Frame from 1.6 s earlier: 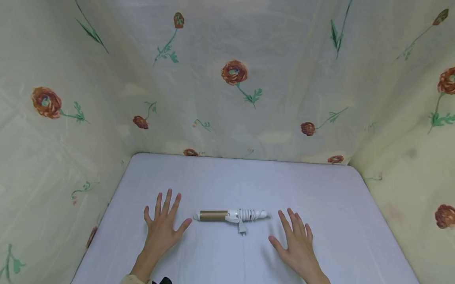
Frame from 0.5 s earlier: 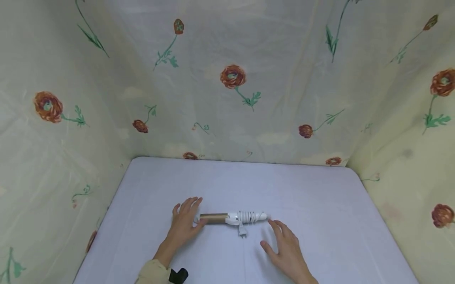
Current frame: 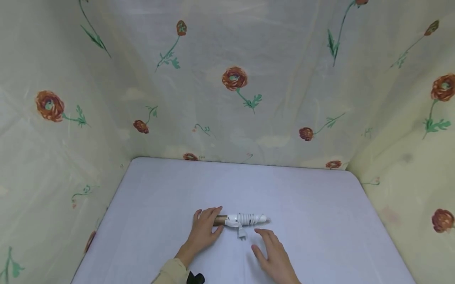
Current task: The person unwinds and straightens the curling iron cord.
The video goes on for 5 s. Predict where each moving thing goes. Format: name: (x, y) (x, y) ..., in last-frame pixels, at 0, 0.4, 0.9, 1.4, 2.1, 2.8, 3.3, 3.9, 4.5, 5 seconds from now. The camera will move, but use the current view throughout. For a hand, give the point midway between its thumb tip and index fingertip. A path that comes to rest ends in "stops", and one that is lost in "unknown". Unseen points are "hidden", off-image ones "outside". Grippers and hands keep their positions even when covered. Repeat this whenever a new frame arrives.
white and gold curling iron with cord: (232, 220) (232, 220) (229, 219) (225, 221) (224, 223) (223, 230) (226, 228) (224, 221) (224, 216) (223, 213)
left hand: (231, 212) (234, 214) (232, 215) (229, 215) (228, 217) (226, 224) (229, 222) (228, 215) (228, 211) (227, 208)
right hand: (261, 230) (256, 226) (243, 222) (246, 216) (245, 210) (249, 205) (251, 210) (245, 219) (240, 225) (240, 225)

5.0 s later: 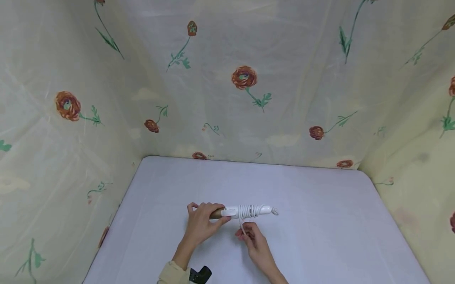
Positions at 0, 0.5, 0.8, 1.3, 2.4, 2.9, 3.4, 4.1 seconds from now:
white and gold curling iron with cord: (232, 211) (230, 209) (230, 209) (227, 218) (227, 226) (228, 228) (229, 230) (230, 233)
left hand: (237, 207) (235, 206) (235, 206) (230, 215) (233, 221) (233, 223) (233, 224) (235, 228)
right hand: (249, 224) (250, 226) (250, 227) (250, 230) (251, 222) (258, 209) (257, 202) (261, 202)

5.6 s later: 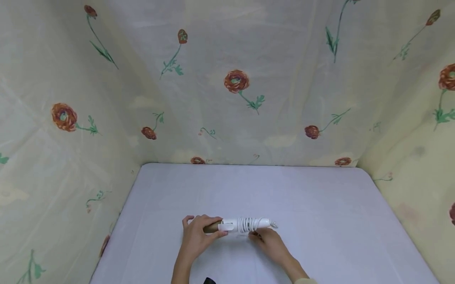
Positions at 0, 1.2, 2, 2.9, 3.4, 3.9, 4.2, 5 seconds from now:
right hand: (257, 229) (245, 245) (247, 243) (258, 218) (262, 211) (265, 213) (263, 220) (257, 232)

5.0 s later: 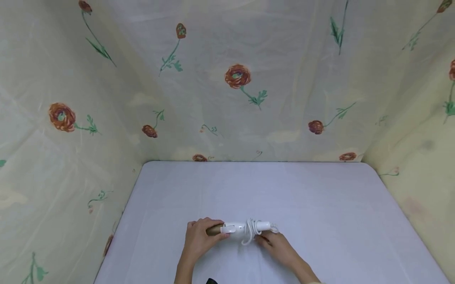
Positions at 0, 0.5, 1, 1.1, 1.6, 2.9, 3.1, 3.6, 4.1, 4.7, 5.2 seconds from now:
white and gold curling iron with cord: (232, 228) (230, 226) (229, 224) (229, 224) (232, 232) (227, 239) (228, 239) (227, 239) (228, 240) (226, 239) (225, 237)
left hand: (236, 223) (234, 222) (233, 220) (234, 220) (236, 226) (232, 234) (232, 234) (231, 232) (231, 233) (229, 232) (229, 231)
right hand: (261, 230) (255, 236) (258, 237) (259, 238) (260, 233) (263, 228) (265, 222) (265, 208) (263, 205) (261, 201) (262, 205)

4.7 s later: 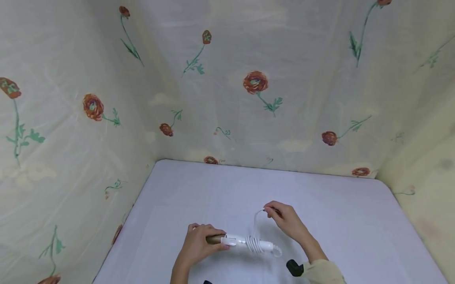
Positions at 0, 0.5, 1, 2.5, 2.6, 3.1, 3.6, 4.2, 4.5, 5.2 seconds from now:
white and gold curling iron with cord: (232, 241) (232, 239) (235, 233) (236, 226) (236, 226) (236, 226) (237, 227) (239, 230) (239, 233) (240, 240)
left hand: (236, 234) (236, 232) (239, 226) (241, 221) (241, 221) (240, 220) (241, 222) (242, 227) (243, 228) (244, 232)
right hand: (270, 206) (270, 210) (267, 227) (258, 247) (258, 247) (259, 242) (265, 234) (273, 226) (275, 218) (277, 212)

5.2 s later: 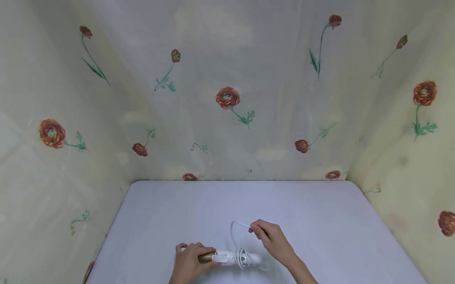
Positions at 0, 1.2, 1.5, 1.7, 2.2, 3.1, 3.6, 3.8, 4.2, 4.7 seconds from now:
white and gold curling iron with cord: (223, 257) (225, 258) (222, 247) (221, 243) (221, 238) (220, 236) (220, 239) (219, 239) (219, 242) (219, 243)
left hand: (228, 248) (229, 249) (227, 241) (226, 238) (226, 234) (224, 232) (224, 234) (223, 234) (224, 236) (223, 238)
right hand: (258, 223) (257, 233) (256, 240) (254, 239) (249, 246) (240, 252) (240, 254) (241, 253) (245, 249) (246, 242)

